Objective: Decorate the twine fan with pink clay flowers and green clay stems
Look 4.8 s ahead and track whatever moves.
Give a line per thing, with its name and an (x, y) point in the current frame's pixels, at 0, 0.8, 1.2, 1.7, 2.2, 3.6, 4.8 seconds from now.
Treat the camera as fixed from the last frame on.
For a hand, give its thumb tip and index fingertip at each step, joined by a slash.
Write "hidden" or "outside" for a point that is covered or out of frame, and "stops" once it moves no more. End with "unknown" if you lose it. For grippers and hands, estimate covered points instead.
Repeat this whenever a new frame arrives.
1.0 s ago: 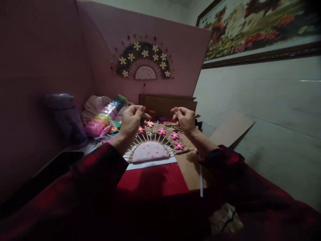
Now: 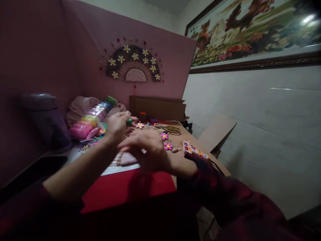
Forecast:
green clay piece: (129, 122) (141, 140) (141, 139) (134, 138) (142, 129) (139, 135) (144, 137)
left hand: (131, 113)/(131, 114) (142, 132)/(144, 135) (143, 136)/(144, 134) (142, 133)/(141, 138) (147, 129)/(146, 128) (142, 133)/(141, 134) (144, 136)/(145, 135)
right hand: (125, 147)/(125, 146) (156, 130)/(152, 135) (159, 129)/(156, 132) (155, 133)/(151, 136) (145, 147)/(144, 150) (145, 143)/(144, 142) (142, 147)/(143, 149)

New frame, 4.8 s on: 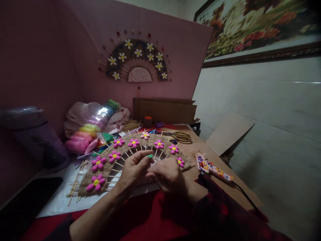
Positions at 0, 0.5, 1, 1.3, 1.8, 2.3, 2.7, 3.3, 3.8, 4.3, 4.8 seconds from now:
green clay piece: (150, 157) (152, 159) (152, 160) (151, 162) (150, 156) (150, 157) (159, 150) (158, 152) (155, 155) (158, 154) (154, 157)
left hand: (150, 156)/(151, 152) (150, 157)/(150, 153) (150, 157)/(147, 157) (149, 161)/(146, 157) (144, 156)/(143, 153) (150, 156)/(149, 156) (144, 151)/(144, 153) (142, 148)/(141, 155) (139, 147)/(141, 152) (142, 150)/(142, 147) unknown
right hand: (149, 175)/(149, 174) (153, 161)/(148, 158) (151, 163)/(149, 158) (150, 166)/(148, 164) (157, 154)/(159, 157) (152, 158)/(149, 153) (160, 152)/(159, 150) (157, 154)/(154, 150) (157, 153)/(153, 155) (158, 154)/(152, 153) (155, 156)/(153, 157)

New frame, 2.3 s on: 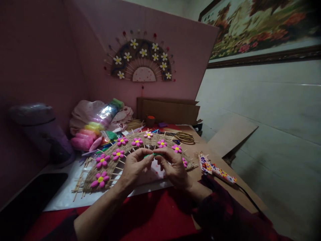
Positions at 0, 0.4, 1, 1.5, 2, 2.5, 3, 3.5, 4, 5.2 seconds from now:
green clay piece: (155, 155) (164, 149) (162, 151) (160, 154) (162, 153) (158, 156) (159, 155) (158, 152) (157, 154) (158, 155)
left hand: (154, 155)/(154, 155) (149, 150)/(149, 152) (146, 146)/(146, 153) (143, 145)/(146, 150) (147, 149)/(146, 145) unknown
right hand: (157, 157)/(153, 152) (164, 151)/(163, 149) (162, 153)/(158, 149) (162, 152)/(158, 154) (163, 153)/(157, 152) (160, 155)/(158, 156) (160, 156)/(158, 155) (160, 155)/(155, 151) (160, 156)/(154, 152) (161, 156)/(158, 154)

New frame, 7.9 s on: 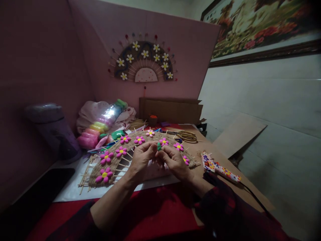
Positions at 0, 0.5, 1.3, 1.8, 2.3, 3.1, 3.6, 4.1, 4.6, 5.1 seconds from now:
left hand: (159, 145)/(160, 148) (162, 149)/(164, 148) (160, 148)/(160, 148) (156, 144)/(158, 148) (159, 146)/(160, 148) (164, 132)/(170, 118) (165, 145)/(175, 131) (161, 146)/(166, 128) (152, 136)/(163, 125) (144, 121)/(154, 111)
right hand: (158, 153)/(158, 159) (163, 148)/(158, 161) (161, 148)/(158, 158) (158, 151)/(155, 160) (161, 148)/(156, 161) (171, 140)/(152, 132) (171, 153)/(162, 131) (178, 131)/(170, 111) (170, 125)/(166, 111) (157, 145)/(155, 120)

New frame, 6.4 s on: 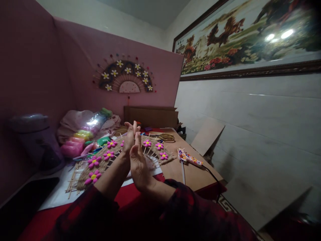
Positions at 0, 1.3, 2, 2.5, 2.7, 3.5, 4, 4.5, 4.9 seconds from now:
left hand: (126, 120)/(135, 122) (149, 140)/(150, 143) (151, 139)/(154, 143) (147, 136)/(153, 140) (150, 140)/(152, 143) stops
right hand: (135, 145)/(135, 130) (148, 133)/(148, 135) (150, 137)/(151, 139) (151, 134)/(151, 136) (152, 134)/(151, 136) (152, 133)/(155, 136) (148, 138)/(151, 141) stops

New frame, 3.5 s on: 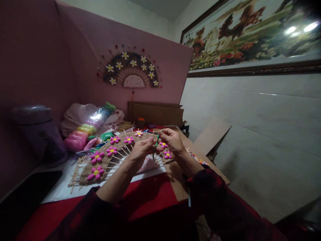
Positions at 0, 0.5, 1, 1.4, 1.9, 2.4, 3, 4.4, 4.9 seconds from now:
green clay piece: (156, 145) (152, 149) (153, 149) (153, 148) (148, 149) (151, 141) (154, 134) (160, 137) (158, 137)
left hand: (156, 138)/(159, 143) (156, 140)/(157, 142) (157, 139)/(158, 142) (155, 138)/(158, 142) (153, 136)/(156, 141) (158, 127)/(158, 131) (158, 130)/(157, 134) (161, 136)/(163, 133) (162, 134)/(161, 135)
right hand: (158, 131)/(161, 134) (154, 136)/(157, 139) (155, 136)/(156, 139) (155, 135)/(156, 138) (153, 134)/(155, 138) (157, 125)/(159, 127) (158, 121)/(159, 124) (161, 120)/(163, 123) (160, 123)/(161, 126)

